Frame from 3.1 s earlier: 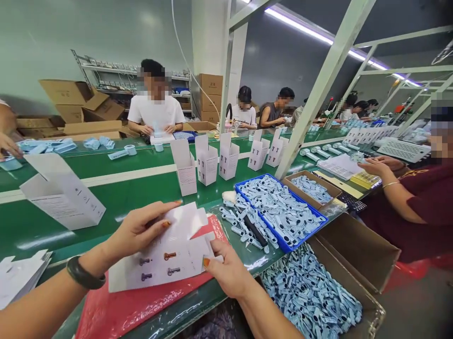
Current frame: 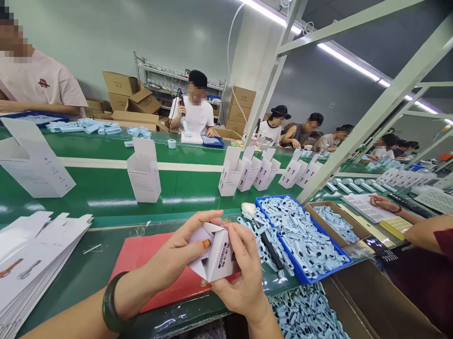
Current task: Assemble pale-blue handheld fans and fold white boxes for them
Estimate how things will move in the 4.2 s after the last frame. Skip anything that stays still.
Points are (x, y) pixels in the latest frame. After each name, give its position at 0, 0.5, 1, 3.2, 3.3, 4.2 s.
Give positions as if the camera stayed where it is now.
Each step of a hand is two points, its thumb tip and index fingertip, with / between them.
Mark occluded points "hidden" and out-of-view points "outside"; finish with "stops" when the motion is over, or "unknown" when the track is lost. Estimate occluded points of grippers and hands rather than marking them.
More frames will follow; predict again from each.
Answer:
white fan box: (214, 251) (205, 245) (215, 233) (232, 169) stops
white fan box: hidden hidden hidden hidden (185, 232) (192, 250)
left hand: (208, 240)/(215, 215) (168, 216)/(208, 192) (225, 260)/(205, 197) unknown

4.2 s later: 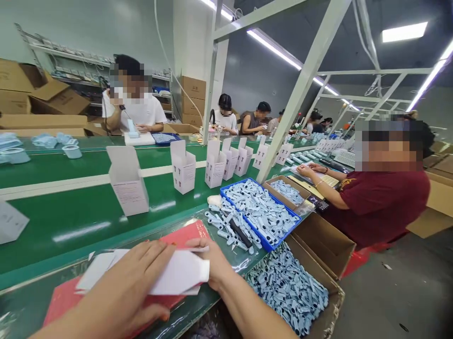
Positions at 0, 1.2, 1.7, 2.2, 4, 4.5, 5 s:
white fan box: (152, 270) (191, 225) (189, 234) (185, 245) (193, 214) (192, 208) (138, 182)
right hand: (186, 247)/(188, 245) (197, 243)/(201, 213) unknown

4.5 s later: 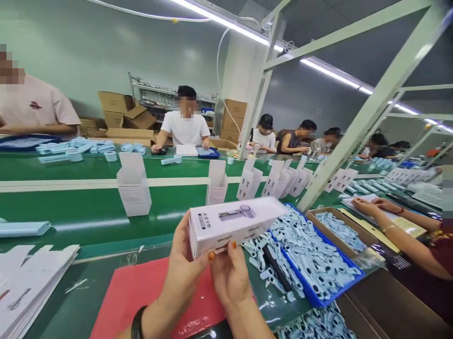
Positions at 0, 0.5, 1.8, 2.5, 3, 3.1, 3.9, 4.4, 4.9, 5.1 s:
white fan box: (234, 224) (185, 187) (219, 187) stops
white fan box: hidden outside (141, 290) (214, 262) (225, 250) (222, 250) (229, 273) (234, 283) (229, 295) (225, 291)
right hand: (229, 238)/(224, 219) (178, 202)/(198, 188) (180, 295)/(181, 280) (252, 303)/(248, 276) (233, 275)/(232, 261) (223, 278)/(230, 257) (246, 274)/(237, 271) (220, 327)/(266, 245) (212, 310)/(249, 264) (212, 306)/(247, 264)

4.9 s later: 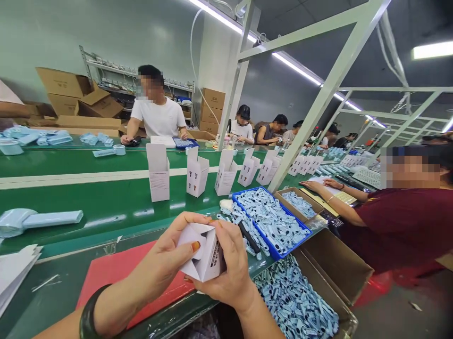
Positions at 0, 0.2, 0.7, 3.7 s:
white fan box: (202, 251) (200, 251) (197, 235) (176, 169)
left hand: (202, 241)/(204, 223) (201, 242)/(205, 225) (190, 256)/(184, 199) (177, 269)/(183, 262)
right hand: (190, 268)/(218, 225) (190, 267)/(216, 226) (199, 266)/(219, 212) (181, 265)/(185, 248)

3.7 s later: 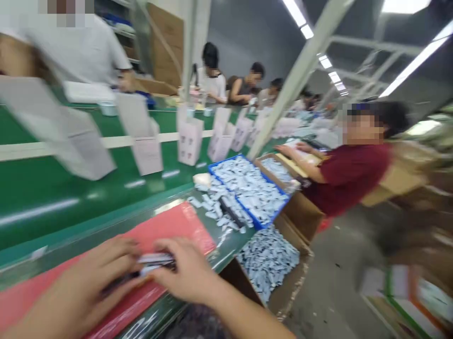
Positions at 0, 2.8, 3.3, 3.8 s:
pale-blue handheld fan: (138, 268) (85, 171) stops
pale-blue handheld fan: hidden (139, 269) (145, 272) (151, 275)
pale-blue fan handle cover: hidden (174, 240) (167, 253) (161, 265)
left hand: (138, 281)/(147, 269) (139, 266)/(139, 258) unknown
right hand: (145, 273)/(148, 248) (182, 246)/(175, 240) unknown

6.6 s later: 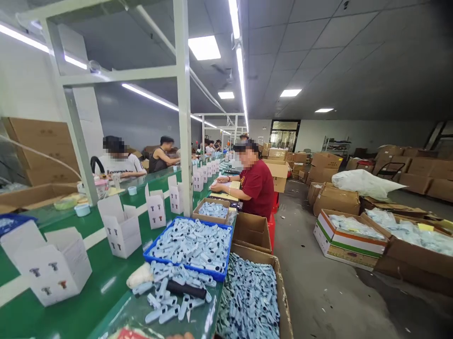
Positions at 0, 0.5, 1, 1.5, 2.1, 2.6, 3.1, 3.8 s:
pale-blue fan handle cover: hidden outside (167, 338) outside outside outside outside hidden

